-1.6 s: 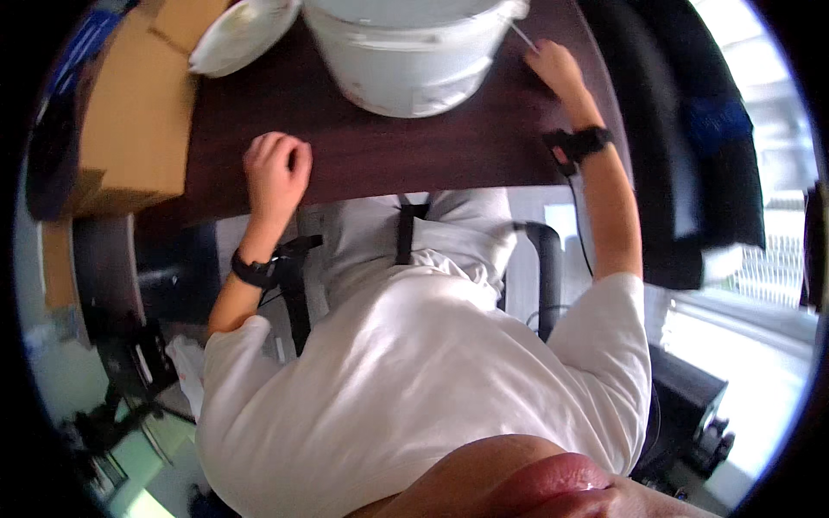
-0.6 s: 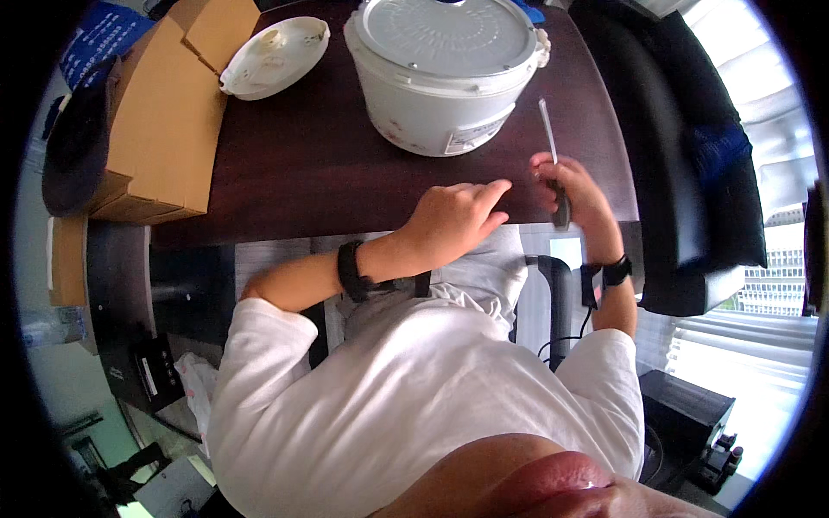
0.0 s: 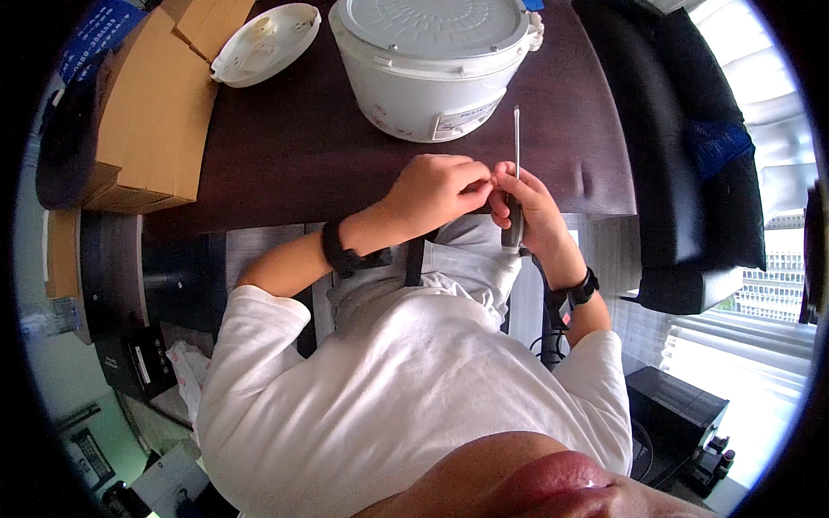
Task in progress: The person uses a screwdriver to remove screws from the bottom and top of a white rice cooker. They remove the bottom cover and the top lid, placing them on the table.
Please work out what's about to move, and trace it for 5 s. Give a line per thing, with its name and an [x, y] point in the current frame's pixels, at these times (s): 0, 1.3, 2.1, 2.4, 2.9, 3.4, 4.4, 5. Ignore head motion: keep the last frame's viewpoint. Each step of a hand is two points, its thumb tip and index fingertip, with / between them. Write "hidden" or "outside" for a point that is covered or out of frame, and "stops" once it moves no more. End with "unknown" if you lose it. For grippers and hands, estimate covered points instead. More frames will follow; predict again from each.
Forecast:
white rice cooker: [430, 62] [430, 62] [409, 21] [430, 33] [487, 60] [505, 59] [497, 61] [488, 56]
gray-handled screwdriver: [517, 185] [605, 139] [509, 46] [506, 62] [563, 163] [586, 147] [580, 141] [591, 123]
left hand: [483, 187]/[485, 178] [303, 9]/outside outside outside [525, 22]/outside [488, 57]/[540, 33] [492, 70]/[549, 22] [487, 67]/[544, 21]
right hand: [506, 174]/[503, 177] [593, 144]/[595, 121] [525, 23]/[481, 40] [522, 36]/[487, 48] [556, 175]/[558, 145] [579, 163]/[577, 134] [567, 151]/[578, 131] [606, 142]/[594, 110]

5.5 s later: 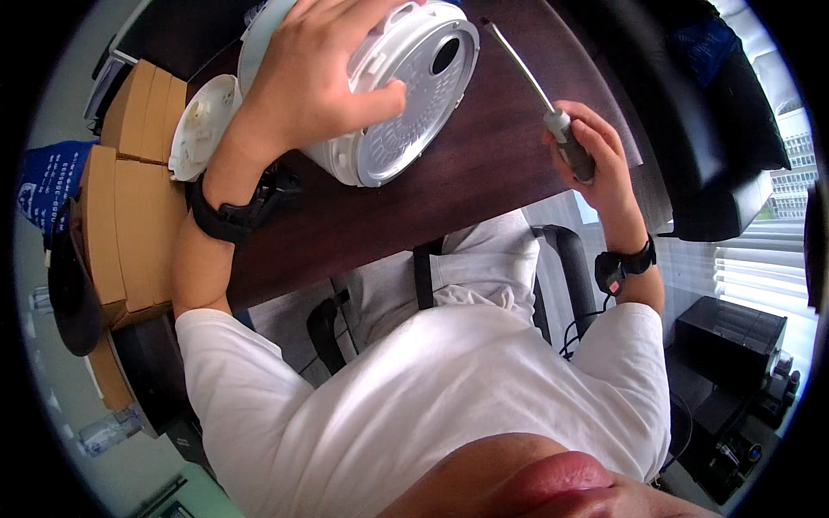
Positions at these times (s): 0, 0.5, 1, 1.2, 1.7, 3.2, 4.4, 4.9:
gray-handled screwdriver: [552, 114] [538, 113] [543, 108] [555, 88] [570, 67] [570, 79] [525, 115] [530, 113]
left hand: [383, 84]/outside [384, 89]/outside [382, 89]/outside [382, 83]/outside [382, 82]/outside [376, 95]/outside [370, 101]/[409, 7] [371, 97]/[413, 5]
right hand: [576, 126]/[548, 106] [566, 125]/[543, 113] [557, 126]/[548, 107] [568, 106]/[567, 84] [622, 56]/[600, 52] [584, 122]/[589, 87] [548, 138]/[531, 123] [528, 146]/[541, 121]

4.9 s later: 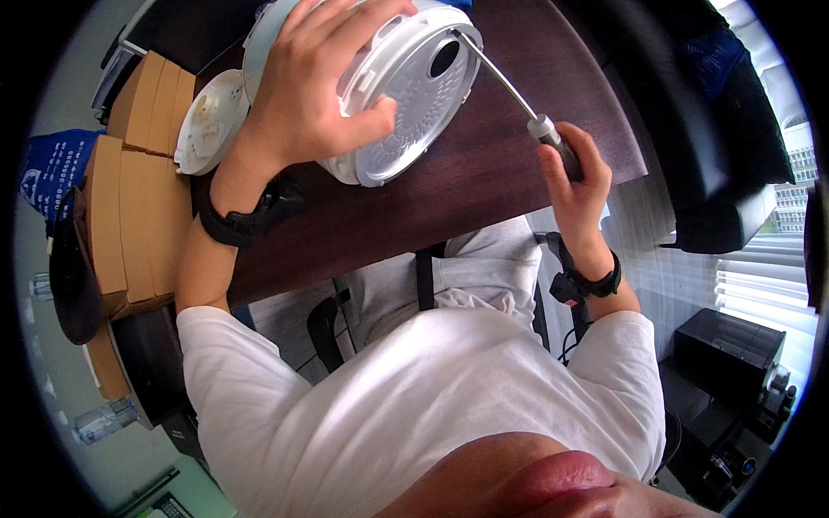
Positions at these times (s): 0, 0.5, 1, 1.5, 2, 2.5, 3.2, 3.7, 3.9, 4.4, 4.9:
white rice cooker: [360, 83] [366, 81] [349, 92] [336, 97] [334, 100] [331, 102] [330, 100] [329, 98] [326, 93] [322, 96] hidden
gray-handled screwdriver: [536, 120] [589, 68] [522, 135] [506, 146] [499, 152] [499, 154] [501, 157] [523, 144] [530, 101] [519, 116] [492, 144]
left hand: [376, 101]/[421, 8] [377, 95]/[430, 7] [376, 111]/[414, 19] [378, 133]/[390, 37] unknown
right hand: [532, 154]/[547, 129] [607, 92]/[610, 68] [545, 159]/[518, 153] [533, 164]/[502, 157] [526, 170]/[494, 165] [531, 173]/[496, 177] [533, 173]/[496, 178] [538, 168]/[514, 181] [529, 136]/[538, 104] [528, 133]/[508, 130] [519, 158]/[484, 179]

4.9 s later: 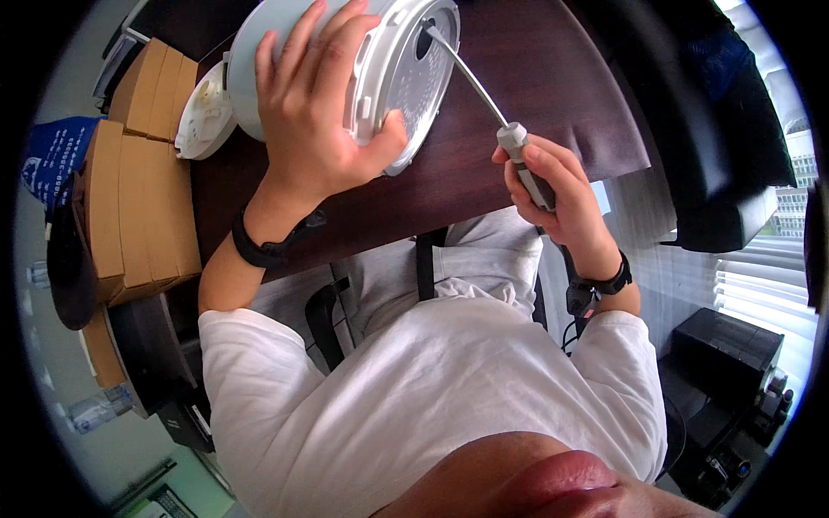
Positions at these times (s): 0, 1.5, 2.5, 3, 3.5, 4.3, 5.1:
gray-handled screwdriver: [506, 127] [563, 54] [518, 123] [521, 127] [523, 135] [524, 137] [538, 129]
right hand: [533, 141]/[497, 162] [569, 74]/[568, 38] [544, 134]/[508, 157] [548, 141]/[510, 166] [551, 148]/[513, 177] [553, 151]/[515, 178] [568, 140]/[532, 173]

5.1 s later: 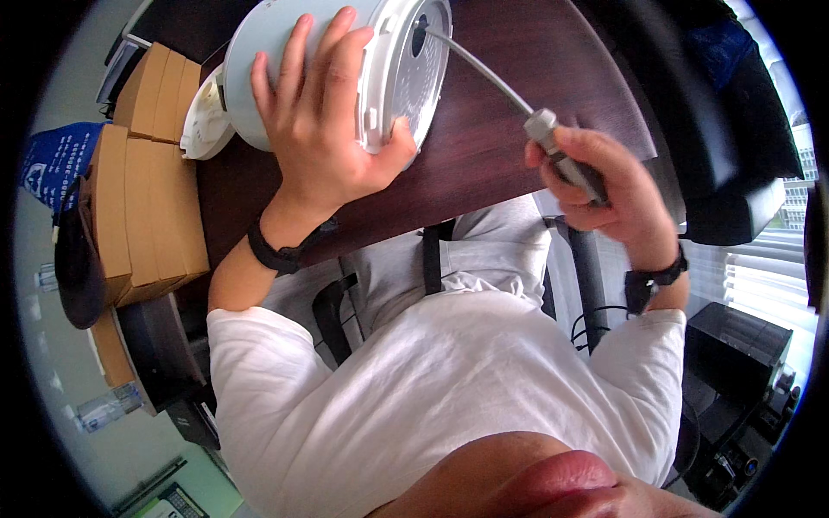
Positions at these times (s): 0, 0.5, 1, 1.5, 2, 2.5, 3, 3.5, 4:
gray-handled screwdriver: [534, 117] [560, 93] [550, 40] [523, 110] [521, 113] [566, 89] [553, 49] [530, 132] [532, 124]
left hand: [400, 114]/[378, 24] [421, 112]/[378, 32] [394, 107]/[377, 20] [393, 114]/[368, 26] [395, 115]/[368, 28] [397, 119]/[371, 40] [391, 123]/[367, 42] stops
right hand: [564, 127]/[530, 162] [591, 88]/[567, 147] [560, 64]/[558, 28] [550, 118]/[517, 156] [551, 124]/[519, 164] [596, 74]/[592, 139] [555, 62]/[561, 34] [545, 137]/[547, 191] [548, 123]/[549, 182]

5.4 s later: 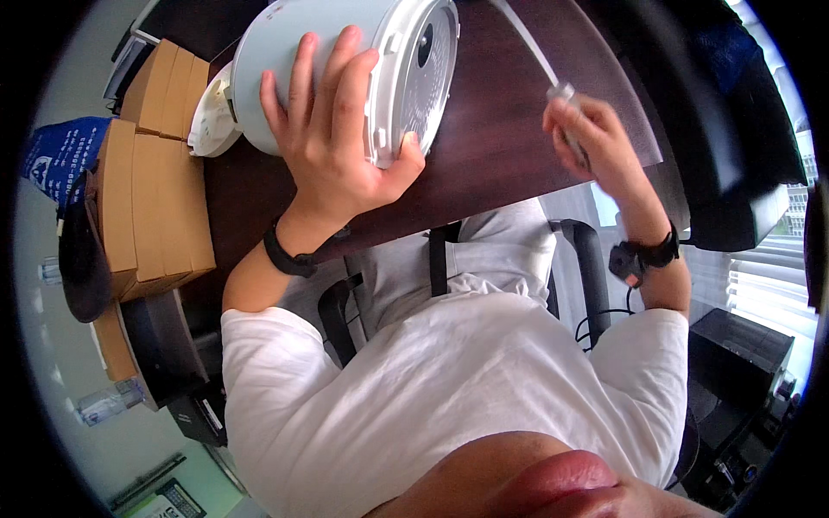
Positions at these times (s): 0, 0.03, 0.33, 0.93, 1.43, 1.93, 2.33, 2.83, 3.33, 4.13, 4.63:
white rice cooker: [345, 76] [345, 76] [346, 77] [346, 78] [346, 81] [356, 89] [348, 69] [315, 62] [280, 67] stops
gray-handled screwdriver: [557, 88] [550, 99] [539, 137] [558, 119] [553, 60] [526, 94] [499, 104] [484, 116] [491, 112] [408, 9] [430, 2]
left hand: [406, 127]/[375, 53] [406, 126]/[375, 52] [405, 128]/[376, 53] [406, 128]/[378, 51] [403, 129]/[373, 55] [404, 101]/[380, 18] [374, 89]/[352, 11] [341, 90]/[308, 21] [359, 84]/[318, 7] [377, 59]/[389, 38] [232, 43]/[239, 33]
right hand: [551, 110]/[549, 126] [551, 117]/[546, 143] [564, 128]/[550, 195] [583, 88]/[592, 175] [543, 86]/[560, 58] [503, 124]/[525, 123] [488, 130]/[517, 118] [492, 133]/[508, 126] [508, 127]/[506, 120] [392, 39]/[388, 41] [410, 38]/[414, 35]

